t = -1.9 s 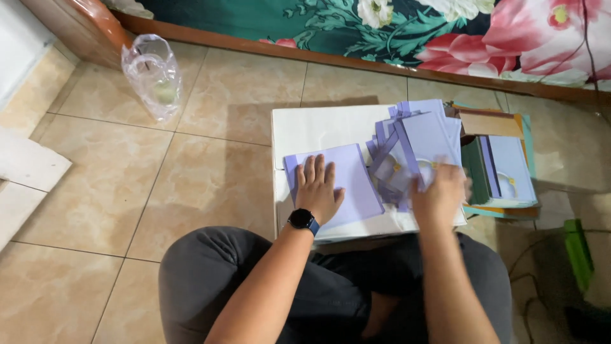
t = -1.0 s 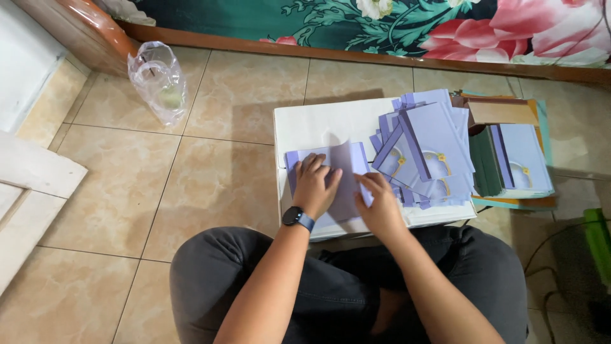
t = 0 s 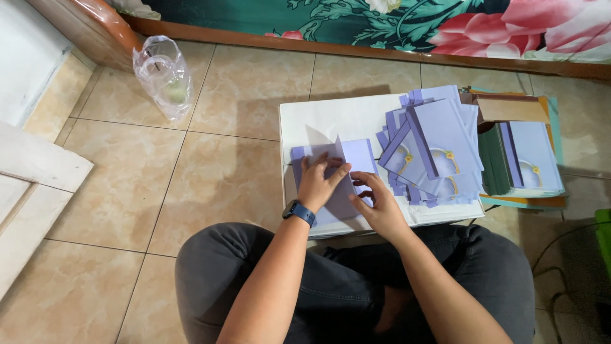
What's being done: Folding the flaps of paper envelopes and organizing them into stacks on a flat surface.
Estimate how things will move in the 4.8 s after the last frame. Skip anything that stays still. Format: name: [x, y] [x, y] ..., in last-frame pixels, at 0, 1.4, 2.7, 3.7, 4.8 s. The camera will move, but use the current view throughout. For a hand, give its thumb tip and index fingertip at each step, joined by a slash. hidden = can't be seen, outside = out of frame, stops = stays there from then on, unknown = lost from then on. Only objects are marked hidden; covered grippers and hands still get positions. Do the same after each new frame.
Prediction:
lavender envelope with ring print: [339, 179] [344, 182] [340, 184] [337, 187] [366, 160]
left hand: [353, 165]/[345, 169] [317, 173]/[307, 136] [325, 171]/[322, 148] [305, 153]/[304, 154] [327, 144]/[316, 131]
right hand: [349, 198]/[350, 174] [339, 206]/[338, 194] [341, 204]/[348, 194] [351, 190]/[343, 183] [390, 173]/[395, 160]

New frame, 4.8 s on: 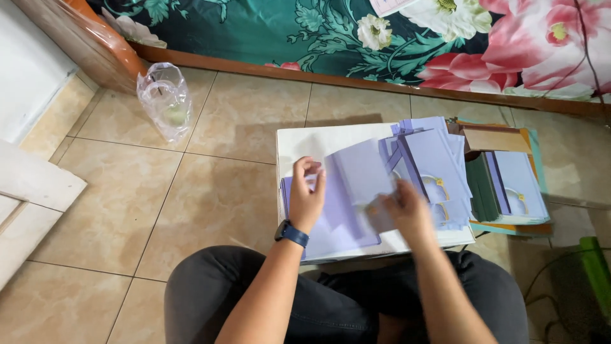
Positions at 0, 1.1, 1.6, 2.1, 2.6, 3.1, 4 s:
lavender envelope with ring print: [361, 187] [443, 184] stops
lavender envelope with ring print: [327, 220] [334, 210] [333, 212] [336, 210] [337, 213] [328, 210] [330, 212]
left hand: [324, 172]/[314, 160] [342, 220]/[336, 198] [332, 197]/[330, 197] [337, 200]/[334, 206] [314, 211]/[305, 164] [321, 205]/[316, 183] [320, 206]/[315, 184]
right hand: [384, 201]/[389, 188] [363, 217]/[372, 204] [337, 238]/[337, 211] [340, 234]/[348, 201] [335, 246]/[330, 224] [330, 205]/[321, 184] [341, 238]/[343, 217]

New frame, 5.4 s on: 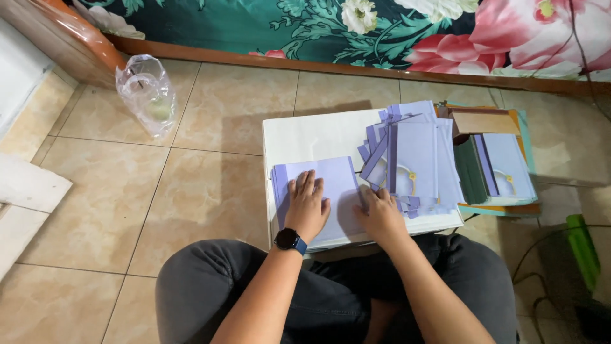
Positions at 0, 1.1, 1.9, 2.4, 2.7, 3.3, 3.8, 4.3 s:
lavender envelope with ring print: [323, 199] [320, 196] [316, 201] [319, 198] [320, 198] [325, 197] [405, 158] [404, 172]
left hand: [327, 200]/[320, 181] [312, 174]/[300, 164] [305, 195]/[305, 171] [305, 189]/[301, 165] [302, 182]/[295, 161] [299, 185]/[286, 164] [319, 186]/[316, 166] [393, 160]/[359, 152]
right hand: [353, 210]/[366, 193] [310, 234]/[309, 205] [321, 202]/[310, 175] [331, 214]/[332, 196] [322, 200]/[325, 194] [327, 198]/[328, 196] [415, 160]/[422, 157] [427, 169]/[427, 170]

